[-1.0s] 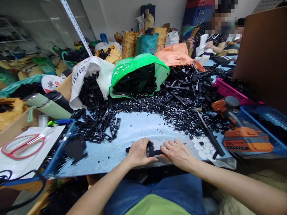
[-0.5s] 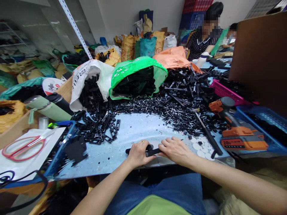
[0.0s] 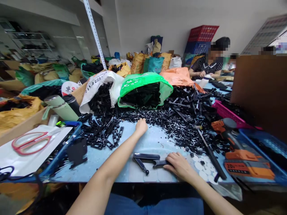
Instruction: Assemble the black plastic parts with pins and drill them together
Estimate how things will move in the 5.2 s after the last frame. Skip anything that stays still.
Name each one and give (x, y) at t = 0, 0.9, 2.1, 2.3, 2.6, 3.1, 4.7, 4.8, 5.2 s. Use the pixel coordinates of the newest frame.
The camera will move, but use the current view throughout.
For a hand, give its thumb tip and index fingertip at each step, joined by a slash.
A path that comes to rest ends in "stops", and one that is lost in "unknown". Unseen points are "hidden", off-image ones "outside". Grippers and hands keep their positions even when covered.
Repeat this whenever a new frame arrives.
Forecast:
black plastic folding arm assembly: (152, 160) (150, 160) (162, 187) (160, 183) (150, 142) (139, 131) stops
black forked link with ball end: hidden hidden hidden hidden hidden hidden (145, 156) (145, 156) (149, 148)
long black plastic bar: hidden hidden hidden hidden hidden hidden (153, 154) (154, 154) (162, 151)
left hand: (148, 123)/(147, 122) (135, 150)/(134, 152) (151, 166)/(151, 172) (144, 169)/(154, 176) (148, 147)/(146, 137) (125, 117)/(123, 115) (140, 148)/(142, 142) (142, 150)/(142, 144) (150, 153)/(148, 152)
right hand: (165, 166)/(168, 163) (162, 139)/(160, 137) (173, 170)/(174, 175) (167, 161)/(157, 162) (146, 124)/(145, 120) (145, 96)/(146, 97) (151, 148)/(150, 143) (152, 147)/(151, 142) (158, 146)/(159, 141)

